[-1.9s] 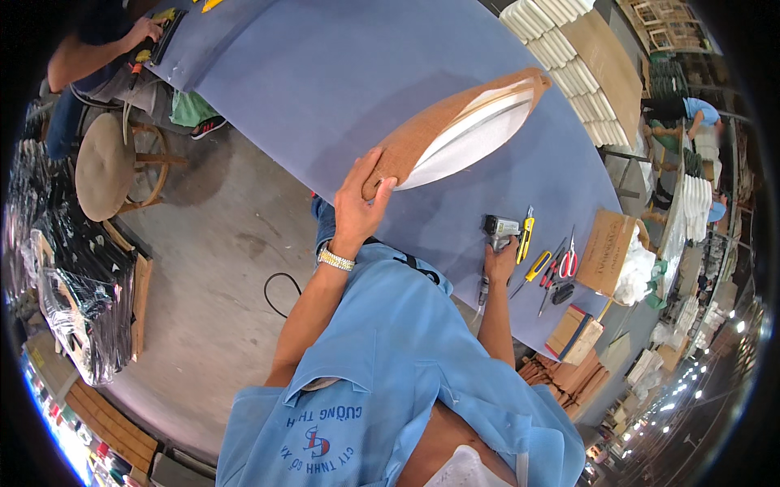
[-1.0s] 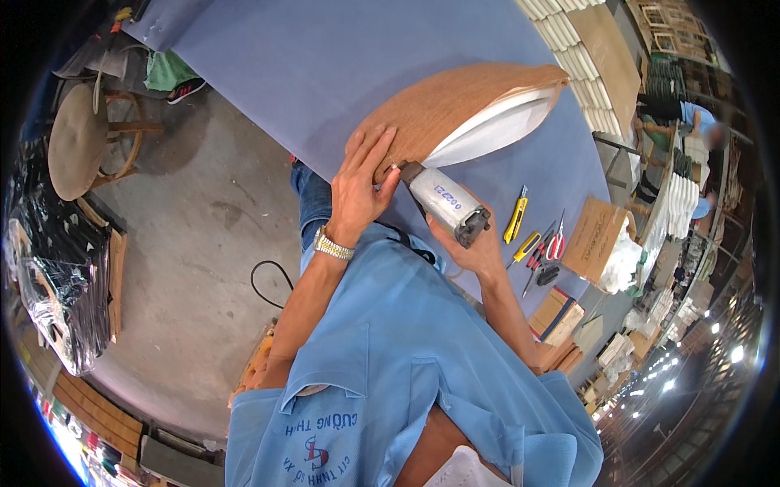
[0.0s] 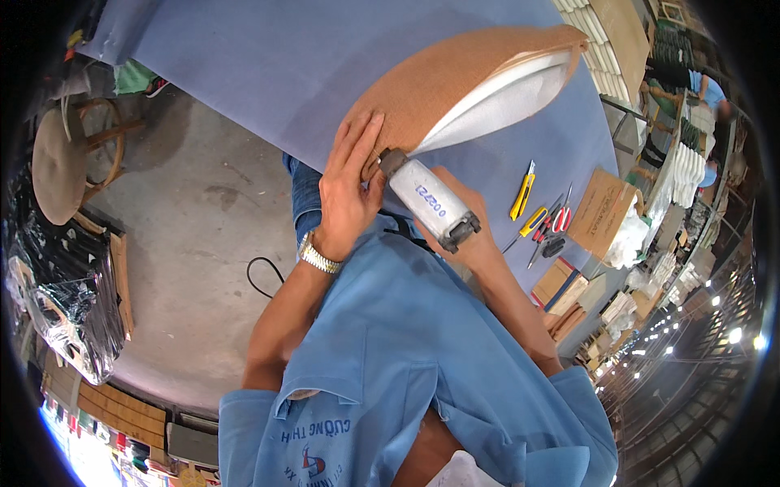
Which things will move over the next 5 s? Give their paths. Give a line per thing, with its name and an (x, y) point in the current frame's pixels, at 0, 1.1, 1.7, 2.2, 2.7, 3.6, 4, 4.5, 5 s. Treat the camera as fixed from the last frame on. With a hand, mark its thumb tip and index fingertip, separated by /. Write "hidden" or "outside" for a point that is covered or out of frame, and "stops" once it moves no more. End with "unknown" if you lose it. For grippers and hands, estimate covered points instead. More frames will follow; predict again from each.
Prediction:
brown upholstered chair back panel: (461, 91) (468, 85) (472, 74) (474, 101) (468, 98) (420, 191) (428, 187) (421, 170) (431, 153)
silver pneumatic staple gun: (429, 200) (418, 196) (422, 191) (495, 189) (498, 209) stops
left hand: (379, 173)/(379, 116) (353, 160)/(366, 108) (362, 159)/(371, 108) (383, 164)/(390, 112) (388, 168)/(408, 113) (394, 253)/(389, 169) (462, 182)/(481, 119) (456, 192)/(487, 141) (457, 187)/(497, 145)
right hand: (416, 214)/(419, 186) (400, 209)/(406, 178) (400, 196)/(408, 169) (484, 198)/(501, 183) (560, 70)/(565, 66) (501, 150)/(514, 140) (505, 154)/(508, 154) (491, 160)/(490, 171) (500, 165)/(496, 180)

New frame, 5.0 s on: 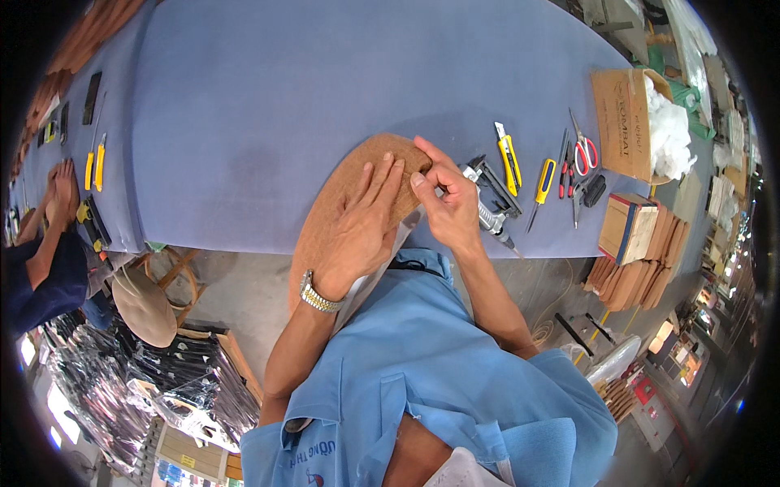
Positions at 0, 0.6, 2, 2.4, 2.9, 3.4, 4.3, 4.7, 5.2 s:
brown upholstered chair back panel: (335, 219) (355, 214) (353, 248) (357, 239) (357, 221) (342, 200) (345, 227) (354, 238) (355, 236)
silver pneumatic staple gun: (489, 197) (489, 197) (468, 192) (473, 185) (447, 205) (445, 204) (441, 198) (443, 201) (443, 214)
left hand: (390, 224)/(400, 162) (367, 217)/(388, 159) (392, 180)/(375, 131) (396, 178)/(384, 128) (380, 191)/(382, 133) (387, 191)/(383, 134) (361, 155)/(362, 135) (394, 189)/(367, 145) (385, 193)/(361, 151)
right hand: (415, 179)/(424, 194) (400, 179)/(411, 195) (459, 212)/(471, 182) (461, 208)/(471, 160) (433, 232)/(433, 168) (429, 225)/(430, 173) (427, 214)/(428, 169) (428, 214)/(429, 170) (428, 229)/(429, 177)

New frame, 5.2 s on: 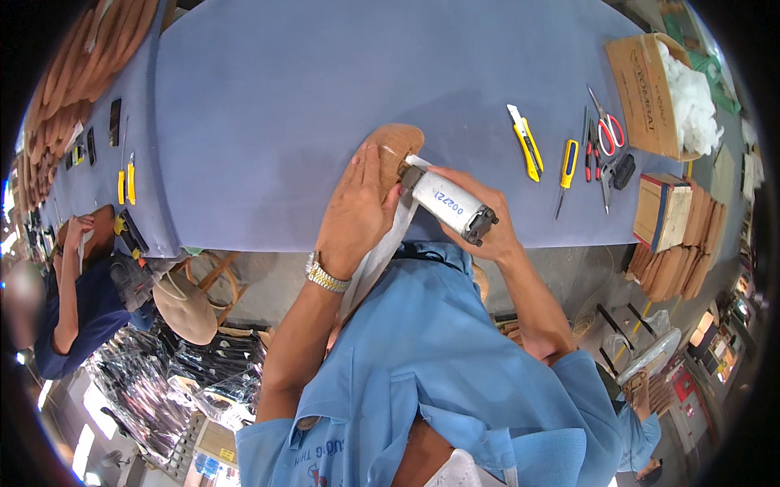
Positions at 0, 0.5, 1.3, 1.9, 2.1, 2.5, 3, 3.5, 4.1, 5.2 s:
brown upholstered chair back panel: (369, 231) (356, 215) (348, 215) (355, 225) (354, 236) (366, 234) (364, 228) (361, 220) (347, 216) (342, 223)
silver pneumatic staple gun: (450, 205) (447, 206) (445, 212) (442, 210) (442, 205) (446, 201) (443, 212) (438, 218) (438, 222) (424, 214)
left hand: (396, 188)/(369, 149) (398, 194)/(371, 149) (391, 197)/(373, 144) (398, 198)/(389, 140) (367, 170)/(372, 139) (393, 200)/(375, 155) (389, 204)/(362, 160) (380, 208)/(361, 158) (386, 212)/(365, 162) (374, 223)/(355, 181)
right hand: (439, 221)/(434, 168) (437, 223)/(427, 167) (435, 224)/(427, 176) (430, 227)/(421, 182) (430, 222)/(420, 177) (434, 219)/(427, 179) (432, 231)/(425, 186) (427, 237)/(417, 190) (428, 244)/(415, 197) (420, 237)/(410, 192)

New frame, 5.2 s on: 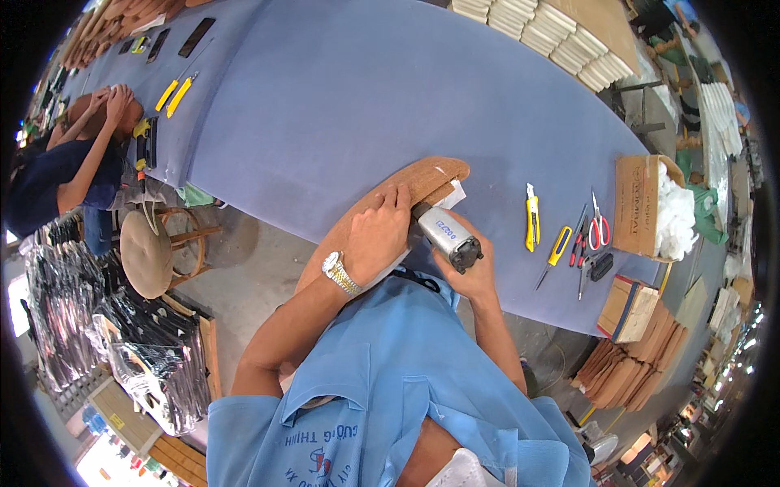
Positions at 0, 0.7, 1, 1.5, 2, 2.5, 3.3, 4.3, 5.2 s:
brown upholstered chair back panel: (372, 219) (398, 226) (403, 226) (408, 210) (407, 205) (402, 205) (398, 220) (402, 208) (395, 207)
silver pneumatic staple gun: (446, 235) (479, 208) (473, 210) (467, 221) (464, 225) (463, 227) (460, 230) (455, 232) (456, 242)
left hand: (399, 230)/(400, 188) (418, 173)/(419, 159) (428, 205)/(420, 167) (417, 209)/(410, 164) (416, 207)/(411, 161) (420, 213)/(409, 169) (419, 216)/(423, 167) (411, 219)/(403, 174) (409, 227)/(401, 178)
right hand: (436, 253)/(442, 213) (460, 220)/(464, 206) (457, 223)/(465, 193) (453, 236)/(458, 200) (452, 241)/(456, 202) (450, 242)/(453, 202) (445, 243)/(449, 207) (442, 250)/(445, 209) (440, 257)/(444, 215)

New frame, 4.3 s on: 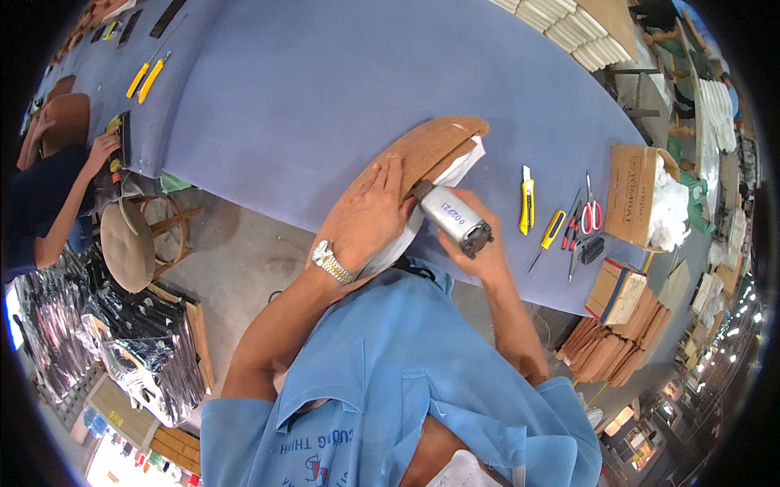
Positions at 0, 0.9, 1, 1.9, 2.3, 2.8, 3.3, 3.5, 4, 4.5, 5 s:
brown upholstered chair back panel: (396, 189) (388, 188) (391, 188) (412, 174) (411, 185) (421, 173) (416, 178) (415, 178) (427, 169) (436, 165) (435, 166)
silver pneumatic staple gun: (453, 217) (455, 227) (452, 227) (472, 205) (483, 192) (482, 195) (483, 204) (482, 203) (466, 202) (464, 218) (460, 228)
left hand: (406, 201)/(397, 153) (404, 210)/(395, 158) (402, 207)/(393, 155) (422, 198)/(425, 142) (423, 142)/(424, 130) (437, 186)/(422, 142) (436, 193)/(421, 149) (436, 191)/(421, 147) (423, 190)/(409, 142) (417, 200)/(403, 152) (408, 196)/(410, 143)
right hand: (439, 235)/(444, 192) (438, 242)/(442, 198) (438, 243)/(442, 200) (453, 222)/(460, 185) (465, 208)/(470, 184) (464, 209)/(472, 180) (467, 220)/(472, 187) (465, 220)/(470, 186) (452, 218)/(457, 181) (452, 234)/(453, 192) (447, 246)/(452, 200)

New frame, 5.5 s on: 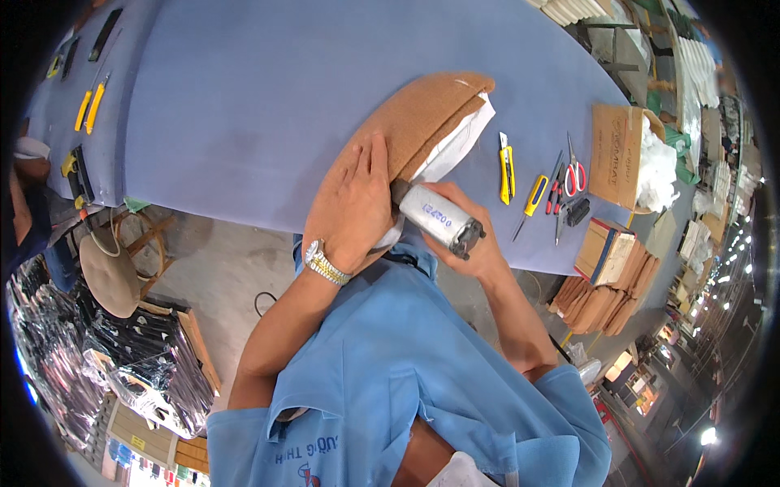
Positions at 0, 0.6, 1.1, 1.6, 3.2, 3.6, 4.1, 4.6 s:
brown upholstered chair back panel: (396, 149) (395, 150) (388, 158) (399, 146) (393, 169) (394, 155) (393, 151) (390, 148)
silver pneumatic staple gun: (438, 218) (436, 200) (436, 217) (424, 225) (416, 237) (412, 247) (411, 250) (404, 248)
left hand: (379, 192)/(376, 133) (381, 183)/(370, 140) (386, 196)/(363, 150) (375, 205)/(354, 149) (374, 224)/(353, 165) (363, 225)/(342, 166) (368, 226)/(345, 170) (360, 225)/(343, 168)
right hand: (425, 240)/(423, 190) (423, 215)/(422, 184) (425, 237)/(424, 191) (413, 244)/(413, 194) (406, 252)/(403, 209) (402, 262)/(399, 215) (401, 266)/(398, 218) (391, 265)/(389, 219)

